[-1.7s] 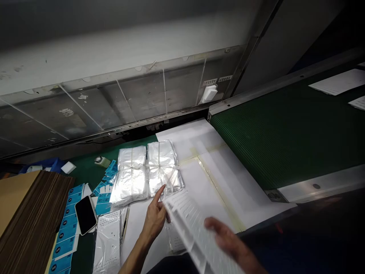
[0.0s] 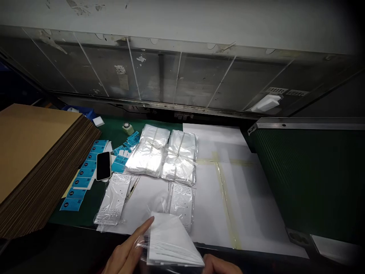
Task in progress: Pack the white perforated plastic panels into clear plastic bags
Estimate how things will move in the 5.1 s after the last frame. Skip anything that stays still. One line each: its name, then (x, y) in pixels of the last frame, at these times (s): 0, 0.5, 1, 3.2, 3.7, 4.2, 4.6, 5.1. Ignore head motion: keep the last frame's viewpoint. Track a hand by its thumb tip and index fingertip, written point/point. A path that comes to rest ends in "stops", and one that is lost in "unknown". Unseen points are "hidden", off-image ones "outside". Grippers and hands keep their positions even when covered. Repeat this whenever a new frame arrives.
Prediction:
white perforated plastic panels: (171, 242) (166, 216) (162, 200) hidden hidden hidden hidden hidden
clear plastic bag: (163, 228) (162, 218) (162, 209) hidden hidden hidden hidden hidden

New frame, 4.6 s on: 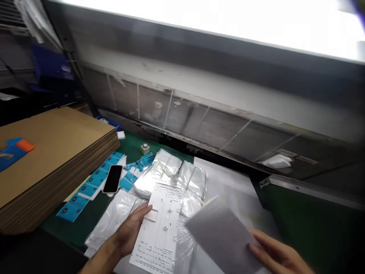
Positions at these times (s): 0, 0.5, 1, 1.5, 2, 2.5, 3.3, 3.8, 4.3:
white perforated plastic panels: (159, 227) (144, 264) (154, 263) (161, 273) outside outside (211, 256) outside outside
clear plastic bag: hidden hidden hidden hidden hidden (194, 206) (201, 242) (203, 235) (204, 218)
left hand: (153, 206)/(163, 201) (140, 240)/(156, 231) (149, 236)/(163, 230) (159, 248)/(162, 234) (176, 240)/(175, 238) (202, 214)/(198, 213) (202, 244)/(197, 229) (198, 218)/(199, 216) (180, 240)/(182, 230)
right hand: (243, 242)/(231, 228) (173, 232)/(172, 220) (175, 257)/(171, 264) (181, 260)/(174, 270) outside/(196, 269) outside (214, 248)/(208, 241) outside outside

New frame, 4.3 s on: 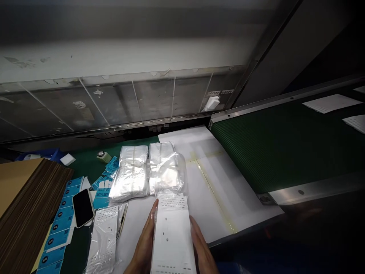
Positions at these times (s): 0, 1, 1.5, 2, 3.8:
white perforated plastic panels: (173, 236) (127, 270) (125, 271) (137, 226) hidden
clear plastic bag: (170, 183) (120, 242) outside (136, 229) hidden
white perforated plastic panels: (356, 123) hidden hidden hidden outside
right hand: (194, 229)/(190, 217) (151, 249)/(153, 257) (160, 231)/(154, 246) (148, 220)/(151, 202) (356, 120)/outside

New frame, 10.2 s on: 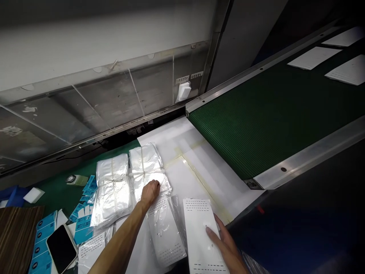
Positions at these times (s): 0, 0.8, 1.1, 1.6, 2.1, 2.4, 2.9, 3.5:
white perforated plastic panels: (204, 237) (200, 236) (192, 231) (153, 233) (143, 261) outside (146, 255) outside
clear plastic bag: (151, 181) (151, 180) (151, 185) (145, 226) (128, 252) (120, 258) (129, 262) (135, 232)
left hand: (162, 187)/(159, 186) (159, 183)/(158, 183) (150, 179)/(151, 180) (138, 220)/(142, 216) (113, 256)/(121, 250) (116, 263)/(123, 264) outside/(117, 269) (110, 243)/(124, 225)
right hand: (211, 224)/(212, 212) (207, 223)/(211, 209) (196, 216)/(191, 207) (147, 225)/(146, 213) (137, 244)/(135, 235) (127, 264)/(125, 257) (142, 236)/(142, 227) outside/(145, 269)

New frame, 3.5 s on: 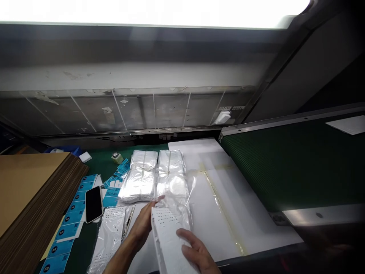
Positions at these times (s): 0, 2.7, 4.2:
white perforated plastic panels: (173, 242) (133, 221) (182, 228)
clear plastic bag: (174, 202) (133, 239) (182, 227)
right hand: (186, 246)/(177, 233) (138, 220)/(144, 202) (188, 228)/(194, 219)

